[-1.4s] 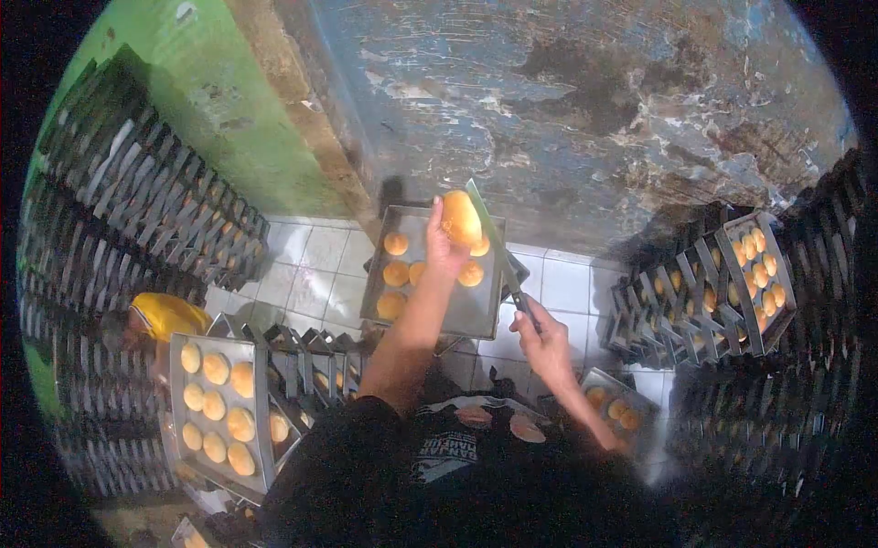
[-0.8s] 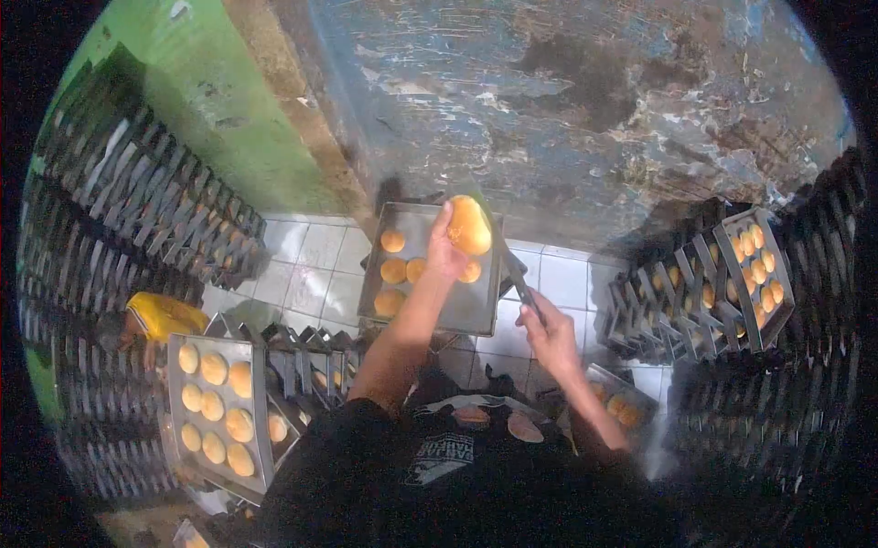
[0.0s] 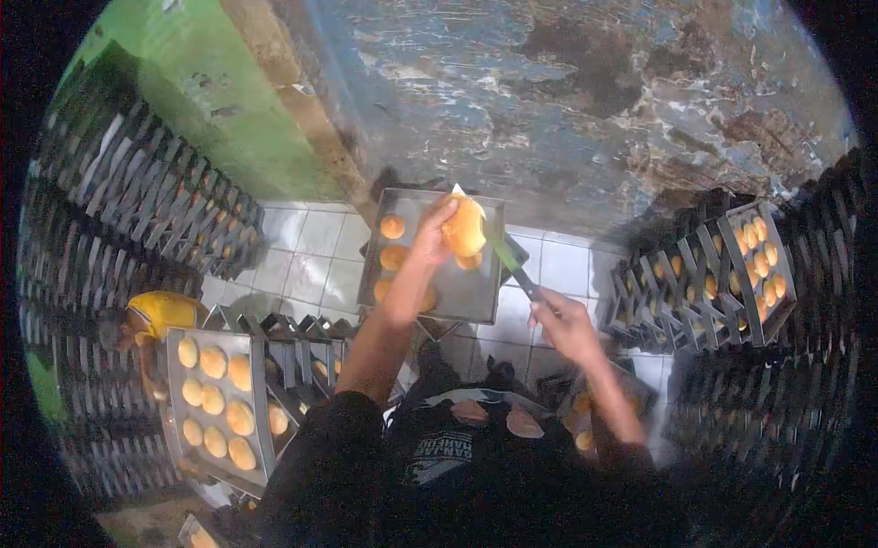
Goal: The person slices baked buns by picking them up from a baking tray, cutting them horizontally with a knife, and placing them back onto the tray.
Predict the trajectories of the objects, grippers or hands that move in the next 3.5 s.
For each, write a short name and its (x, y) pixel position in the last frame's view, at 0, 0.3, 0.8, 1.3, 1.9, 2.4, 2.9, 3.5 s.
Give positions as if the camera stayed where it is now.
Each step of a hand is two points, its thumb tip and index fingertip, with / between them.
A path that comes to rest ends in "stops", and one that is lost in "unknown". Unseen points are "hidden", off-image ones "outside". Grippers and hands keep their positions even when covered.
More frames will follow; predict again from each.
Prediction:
long knife with black handle: (506, 255) (504, 251) (498, 261) (488, 265) (473, 295) (528, 370) (530, 320) (486, 233)
golden baked bun: (464, 227) (471, 231) (465, 233) (462, 235) (471, 266) (473, 299) stops
golden baked bun: (469, 259) (469, 259) (469, 259) (469, 259) (469, 259) (469, 257) (481, 270) (454, 211)
left hand: (455, 202)/(464, 200) (467, 207)/(468, 199) (460, 207)/(461, 203) (450, 211)/(460, 210) (451, 246)/(466, 247) (462, 248)/(453, 247) (492, 266)/(480, 257) (431, 188)/(451, 190)
right hand: (536, 304)/(531, 288) (528, 292)/(525, 272) (528, 302)/(524, 285) (509, 300)/(506, 285) (485, 313)/(487, 307) (537, 392)/(535, 392) (541, 356)/(539, 355) (503, 277)/(504, 260)

